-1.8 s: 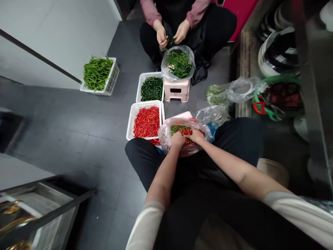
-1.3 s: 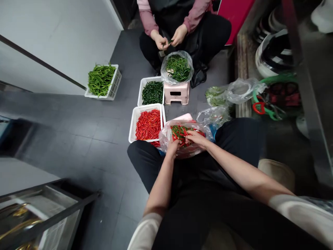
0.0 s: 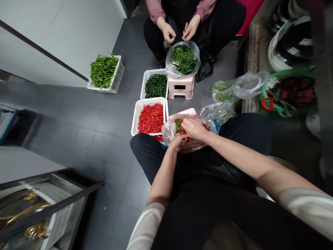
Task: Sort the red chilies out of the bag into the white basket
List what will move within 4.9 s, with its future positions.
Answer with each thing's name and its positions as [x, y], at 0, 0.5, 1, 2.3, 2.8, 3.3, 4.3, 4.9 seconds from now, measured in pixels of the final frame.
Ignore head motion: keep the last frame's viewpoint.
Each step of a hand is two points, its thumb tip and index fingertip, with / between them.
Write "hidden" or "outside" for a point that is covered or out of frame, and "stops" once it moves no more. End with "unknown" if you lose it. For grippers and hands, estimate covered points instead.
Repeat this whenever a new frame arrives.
handful of red chilies: hidden [179, 133] hidden [181, 132] [169, 128] hidden hidden hidden
left hand: [191, 134]/[188, 137] [181, 128]/[183, 128] unknown
right hand: [185, 127]/[186, 129] [185, 134]/[189, 137] [190, 144]/[192, 147] [182, 132]/[187, 135] [181, 132]/[185, 134] [191, 129]/[190, 130] [185, 120]/[184, 120] [195, 136]/[195, 136]

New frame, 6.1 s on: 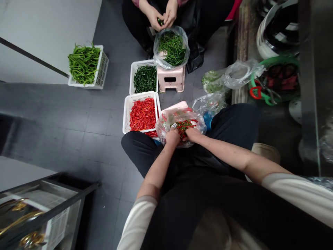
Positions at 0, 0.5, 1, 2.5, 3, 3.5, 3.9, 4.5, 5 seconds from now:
handful of red chilies: hidden [189, 127] [189, 130] [191, 133] [191, 132] [191, 131] [191, 130] [191, 131] [181, 131]
right hand: [185, 140]/[187, 136] [182, 128]/[187, 129] [181, 127]/[186, 127] [184, 127]/[188, 129] [186, 127]/[190, 126] [186, 133]/[187, 130] [182, 126]/[189, 129] [181, 128]/[187, 131] [181, 132]/[182, 132]

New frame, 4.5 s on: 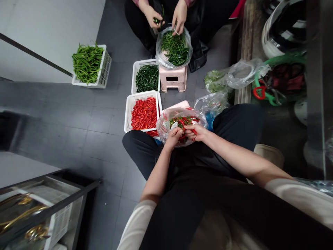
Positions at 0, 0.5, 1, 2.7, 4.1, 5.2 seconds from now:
handful of red chilies: [192, 131] [182, 131] [191, 132] [146, 115] hidden hidden
left hand: [183, 130]/[182, 134] [182, 134]/[180, 138] [185, 132]/[185, 134] [131, 114]/[128, 113] [146, 118]/[145, 118] [166, 131]/[161, 123]
right hand: [182, 128]/[188, 130] [182, 132]/[183, 132] [185, 129]/[188, 132] [142, 103]/[144, 111] [183, 121]/[183, 123] [190, 117]/[189, 114]

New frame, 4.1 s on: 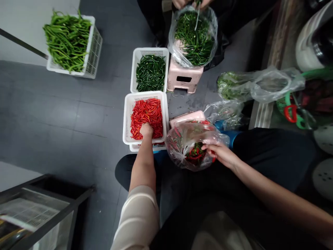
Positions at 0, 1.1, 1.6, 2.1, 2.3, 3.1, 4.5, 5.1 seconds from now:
handful of red chilies: hidden hidden hidden hidden hidden [197, 154] [205, 156] [212, 158]
left hand: [150, 127]/[149, 126] [180, 152]/[173, 141] [186, 144]/[184, 139] [197, 160]/[196, 155] [203, 154]/[199, 144] [202, 156]/[198, 149] [206, 162]/[193, 141] [203, 159]/[201, 156]
right hand: [205, 146]/[203, 146] [232, 160]/[225, 151] [203, 150]/[200, 148] unknown

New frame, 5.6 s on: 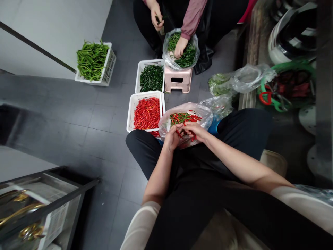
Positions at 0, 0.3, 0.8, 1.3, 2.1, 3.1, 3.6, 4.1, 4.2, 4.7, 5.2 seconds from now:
handful of red chilies: [190, 135] [190, 139] [185, 136] [195, 139] [197, 134] [198, 130] [187, 124] [186, 126] [187, 126] [188, 125] [184, 126]
left hand: [177, 125]/[180, 126] [178, 129]/[181, 128] [178, 128]/[180, 129] [200, 114]/[200, 113] [180, 127]/[181, 122] [177, 124]/[176, 124] [184, 127]/[183, 127] [184, 129]/[183, 132] [183, 128]/[183, 131] [181, 125]/[182, 129] [184, 125]/[184, 130]
right hand: [183, 129]/[185, 129] [179, 134]/[184, 137] [182, 139]/[187, 140] [192, 142]/[198, 144] [189, 130]/[189, 130] [188, 120]/[193, 122] [179, 124]/[181, 125] [182, 121]/[184, 122] [183, 119]/[187, 121] [184, 115]/[189, 118] [180, 117]/[185, 121]

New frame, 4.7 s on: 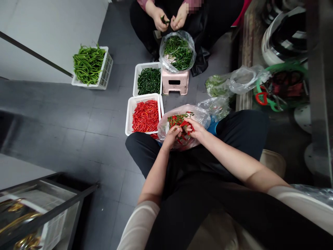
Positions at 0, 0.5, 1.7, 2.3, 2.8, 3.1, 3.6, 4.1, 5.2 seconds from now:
left hand: [180, 127]/[181, 131] [183, 127]/[184, 133] [175, 127]/[175, 127] [180, 127]/[180, 128] [177, 124]/[177, 129] [175, 122]/[177, 125] [181, 125]/[180, 130] [174, 120]/[182, 119] [190, 131]/[189, 129]
right hand: [183, 118]/[188, 120] [179, 119]/[184, 123] [180, 132]/[183, 135] [183, 125]/[187, 131] [182, 131]/[182, 136] [181, 129]/[184, 132] [183, 130]/[184, 132] [177, 128]/[179, 129] [197, 130]/[196, 131]

